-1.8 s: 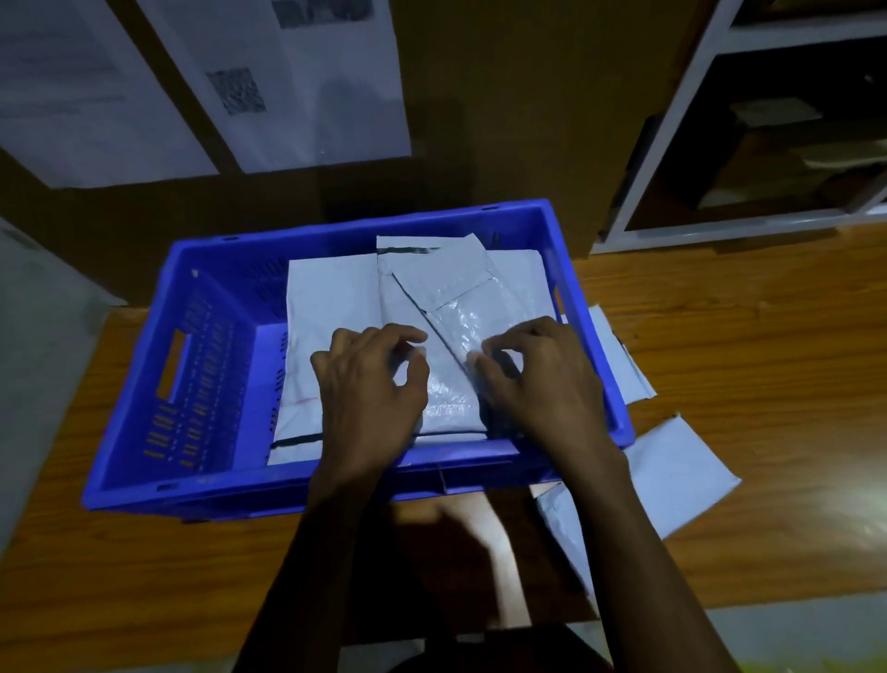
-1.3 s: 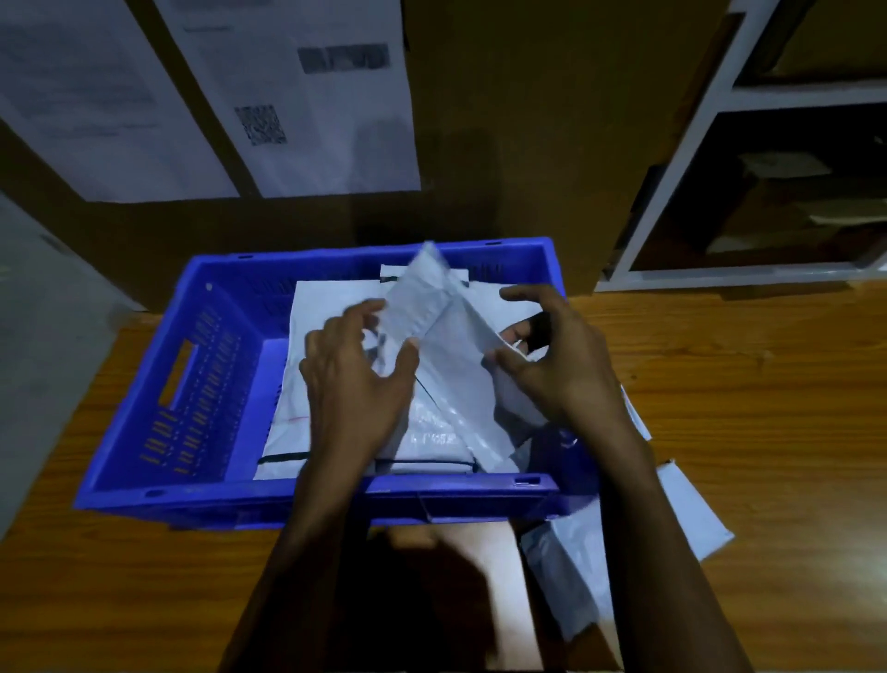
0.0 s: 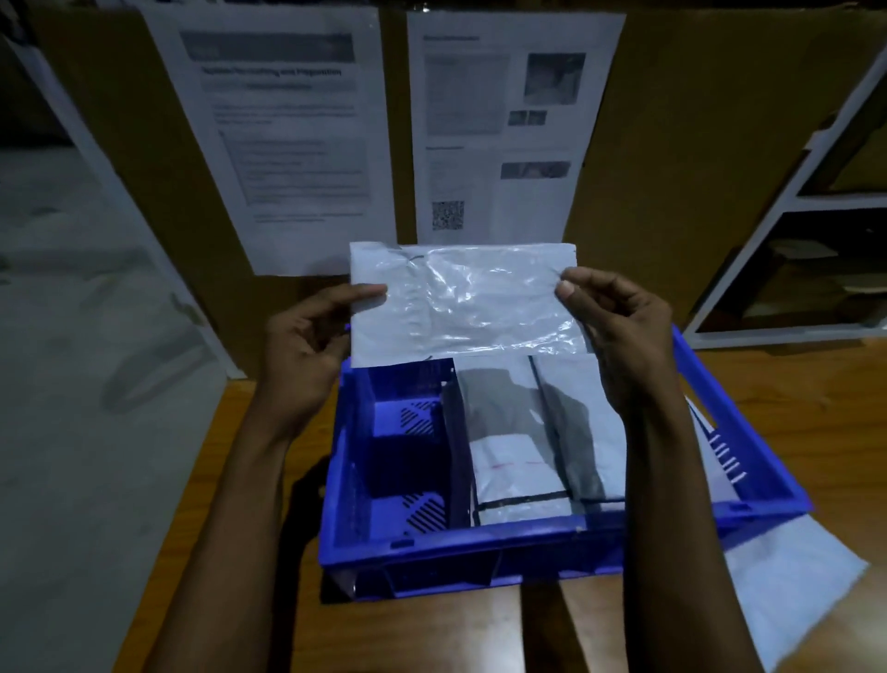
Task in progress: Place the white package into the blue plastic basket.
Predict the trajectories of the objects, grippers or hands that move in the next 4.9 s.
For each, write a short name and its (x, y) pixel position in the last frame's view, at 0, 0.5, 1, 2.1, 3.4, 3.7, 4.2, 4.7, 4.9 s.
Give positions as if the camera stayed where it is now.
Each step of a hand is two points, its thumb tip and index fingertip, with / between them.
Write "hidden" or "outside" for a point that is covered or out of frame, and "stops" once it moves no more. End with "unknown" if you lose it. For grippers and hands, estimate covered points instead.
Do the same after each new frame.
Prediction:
small white package with barcode label: (466, 303) (469, 321) (459, 378) (409, 396) (401, 467) (403, 478) (421, 487) stops
flat white package with black stripe: (510, 437) (510, 437) (510, 437) (510, 437) (510, 437) (510, 437) (510, 437) (507, 428) (490, 403)
left hand: (369, 334)/(380, 291) (392, 336)/(395, 343) (391, 330)/(402, 331) (371, 376)/(360, 367) (375, 403)/(380, 392) (396, 379)/(399, 370) (436, 395)/(435, 396) (490, 419)/(475, 426) (463, 389)/(455, 389)
right hand: (562, 291)/(567, 273) (569, 321)/(564, 328) (537, 336)/(549, 294) (438, 381)/(447, 383) (417, 471)/(427, 473) (408, 452)/(411, 430) (501, 378)/(495, 355) (517, 408)/(520, 382) (522, 389)/(522, 363)

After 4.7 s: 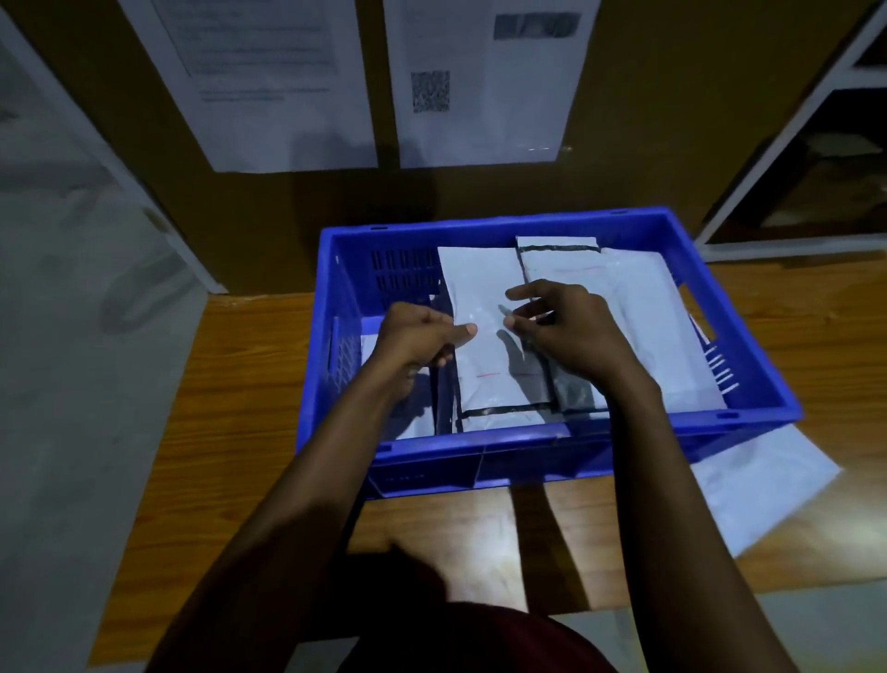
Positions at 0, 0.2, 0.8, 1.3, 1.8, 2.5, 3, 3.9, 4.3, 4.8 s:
flat white package with black stripe: (492, 337) (476, 311) (490, 296) (522, 237) (524, 235) (517, 228) (502, 261) (459, 286) (402, 309) (371, 338)
left hand: (475, 329)/(459, 336) (446, 297)/(438, 298) (434, 276)/(446, 244) (400, 249)/(371, 219) (384, 272)/(398, 222) (379, 229)/(384, 234) (373, 232)/(375, 229) (408, 263)/(403, 263) (373, 272)/(367, 277) (345, 298)/(346, 283)
right hand: (504, 317)/(509, 290) (509, 296)/(511, 269) (576, 232)/(572, 221) (626, 229)/(639, 214) (640, 237)/(643, 213) (626, 237)/(618, 237) (607, 237)/(633, 196) (487, 250)/(491, 243) (454, 278)/(460, 288) (423, 297)/(427, 296)

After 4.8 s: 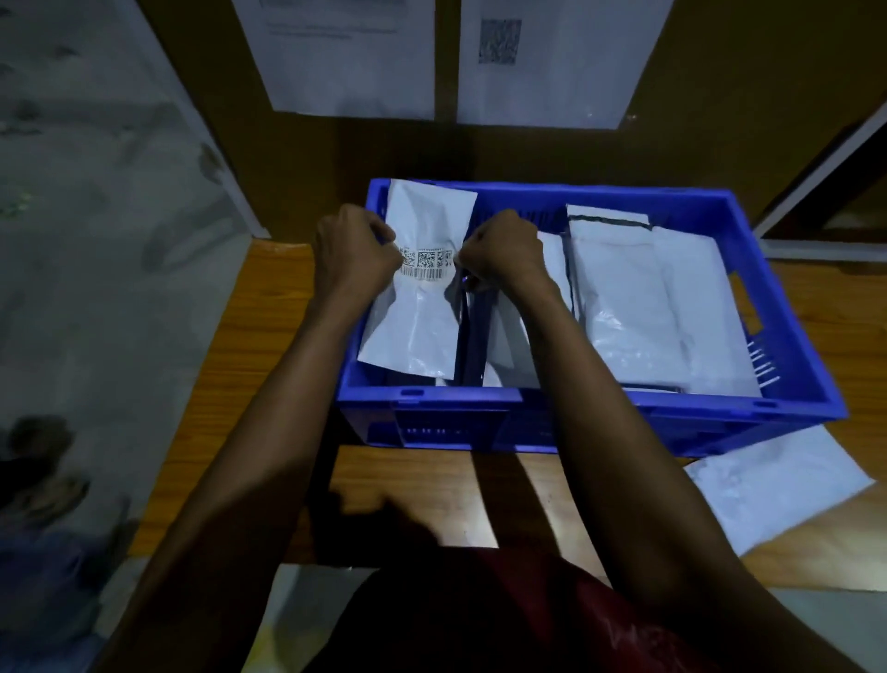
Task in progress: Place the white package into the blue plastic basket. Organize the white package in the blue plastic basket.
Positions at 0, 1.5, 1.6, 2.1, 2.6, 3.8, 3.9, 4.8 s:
flat white package with black stripe: (420, 280) (422, 329) (442, 331) stops
puffy white package with black stripe: (520, 326) (520, 326) (520, 326) (546, 302) (537, 254) (644, 184) (646, 187) (672, 154)
left hand: (389, 248)/(392, 235) (429, 221)/(436, 214) (430, 219)/(437, 212) (528, 284)/(490, 304) (494, 242)/(477, 243) (482, 195)/(468, 184) (480, 197)/(468, 188) (459, 187)/(442, 181)
right hand: (465, 257)/(468, 257) (425, 361)/(417, 353) (430, 320)/(412, 308) (566, 262)/(556, 245) (578, 236)/(583, 208) (656, 206)/(654, 211) (646, 229)/(649, 219) (690, 243)/(695, 177)

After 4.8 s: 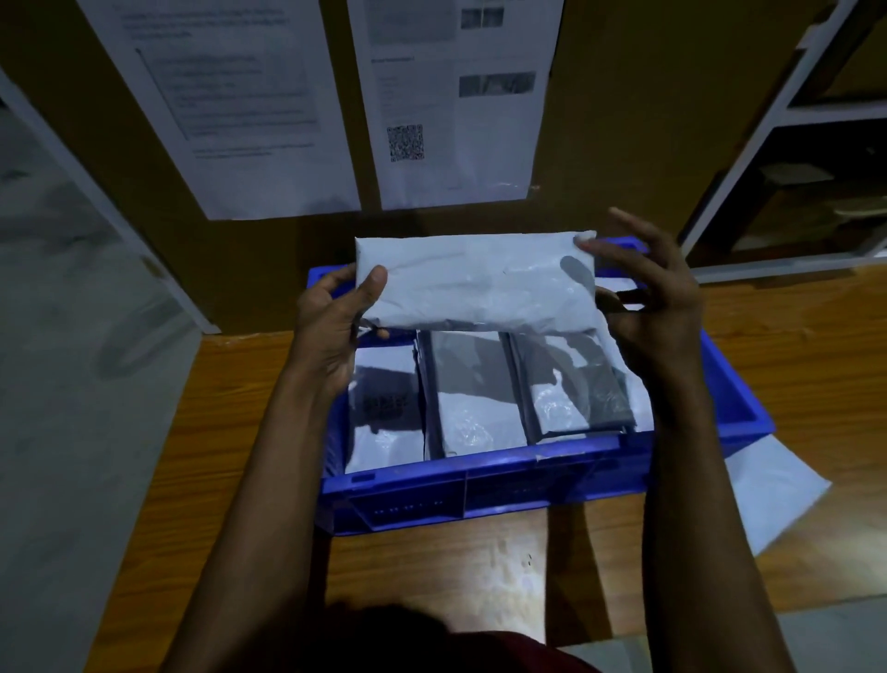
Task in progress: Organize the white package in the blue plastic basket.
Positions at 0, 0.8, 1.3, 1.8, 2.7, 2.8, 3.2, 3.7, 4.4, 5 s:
puffy white package with black stripe: (477, 282) (486, 268) (480, 295) (485, 301) (388, 337) (381, 351) (368, 402) (374, 405) (383, 411) (383, 411)
glossy white package with black stripe: (475, 393) (475, 393) (475, 393) (475, 393) (475, 393) (475, 393) (475, 393) (475, 393) (473, 374) (416, 337)
left hand: (383, 273)/(370, 266) (375, 260)/(382, 258) (382, 254)/(392, 272) (372, 269)/(389, 277) (354, 306)/(347, 296) (350, 305)/(346, 296) (353, 304)/(351, 292) (353, 301)/(355, 292) (470, 381)/(446, 396) (402, 309)/(395, 302)
right hand: (598, 294)/(585, 240) (587, 281)/(582, 271) (576, 287)/(563, 284) (581, 281)/(569, 284) (417, 298)/(414, 293) (417, 317)/(407, 321) (382, 371)/(393, 362) (380, 415)/(370, 407) (483, 321)/(474, 305) (503, 286)/(513, 250)

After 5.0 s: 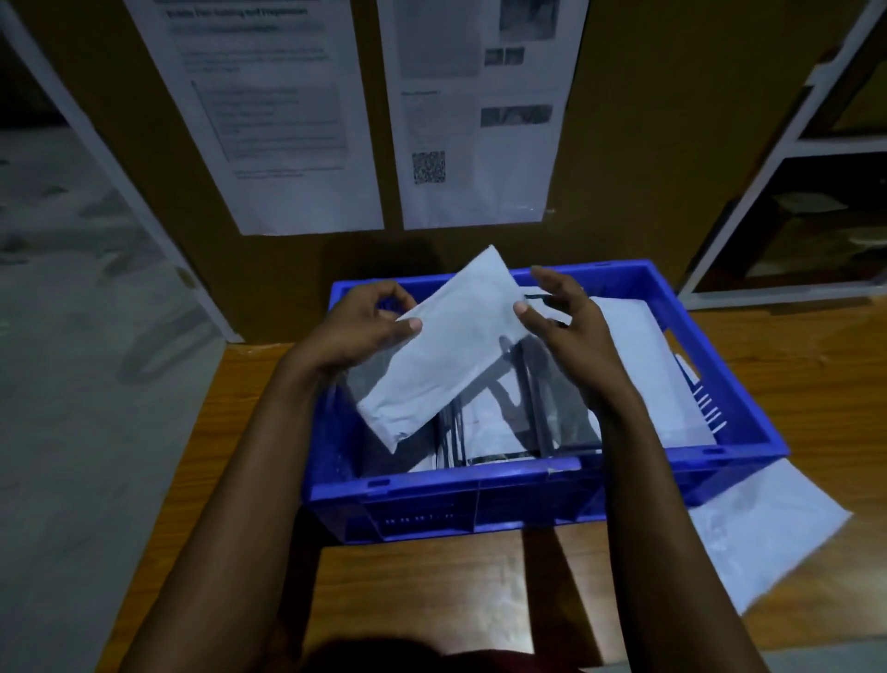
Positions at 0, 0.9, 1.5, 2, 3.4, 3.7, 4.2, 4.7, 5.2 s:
glossy white package with black stripe: (437, 347) (496, 294) (516, 308) (512, 315) (508, 350) (503, 308) (434, 329) (406, 354) (386, 404)
left hand: (422, 321)/(415, 315) (400, 296)/(398, 288) (404, 312)/(405, 287) (402, 337)/(411, 312) (427, 275)/(432, 275) (447, 306)/(450, 308) (396, 302)/(381, 294) (348, 320)/(341, 309) (370, 328)/(364, 321)
right hand: (519, 303)/(530, 269) (619, 306)/(622, 273) (628, 341)/(612, 290) (625, 344)/(613, 298) (521, 321)/(521, 306) (539, 287)/(538, 281) (485, 329)/(487, 322) (425, 346)/(434, 335) (407, 403)/(421, 399)

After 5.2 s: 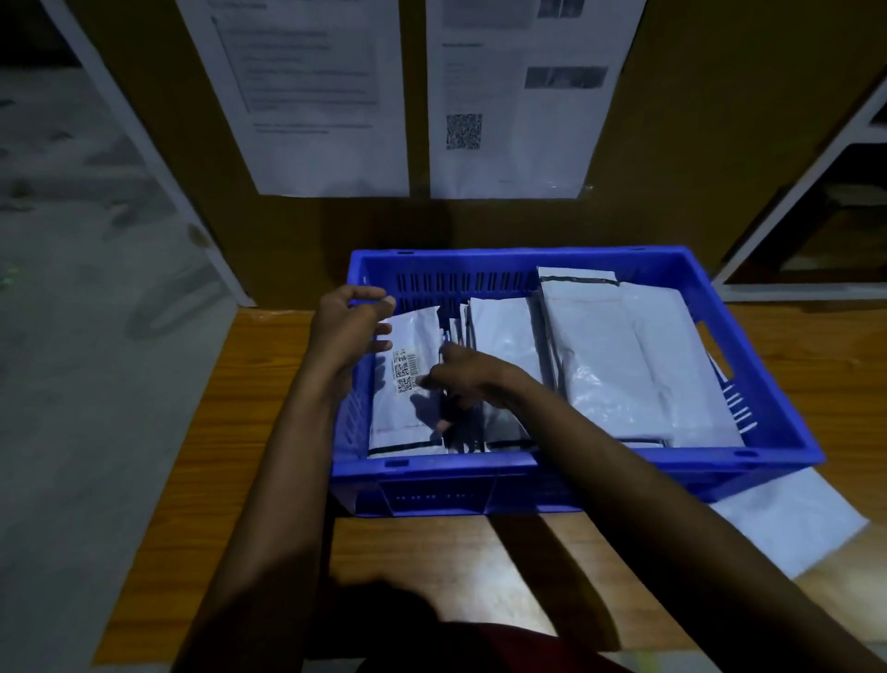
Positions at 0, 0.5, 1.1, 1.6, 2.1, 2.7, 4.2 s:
glossy white package with black stripe: (407, 383) (405, 387) (420, 406) stops
wrinkled white package with black stripe: (504, 354) (504, 354) (500, 370) (506, 339) (471, 301) (520, 307) (511, 315)
left hand: (392, 303)/(386, 295) (401, 299)/(397, 291) (456, 340)/(461, 331) (504, 373)/(475, 335) (419, 324)/(419, 287) (441, 308)/(421, 272) (411, 299)/(418, 307)
right hand: (424, 381)/(438, 378) (419, 413)/(415, 393) (477, 373)/(507, 361) (499, 322)/(500, 332) (551, 274)/(568, 262) (618, 307)/(639, 284) (612, 323)/(611, 349)

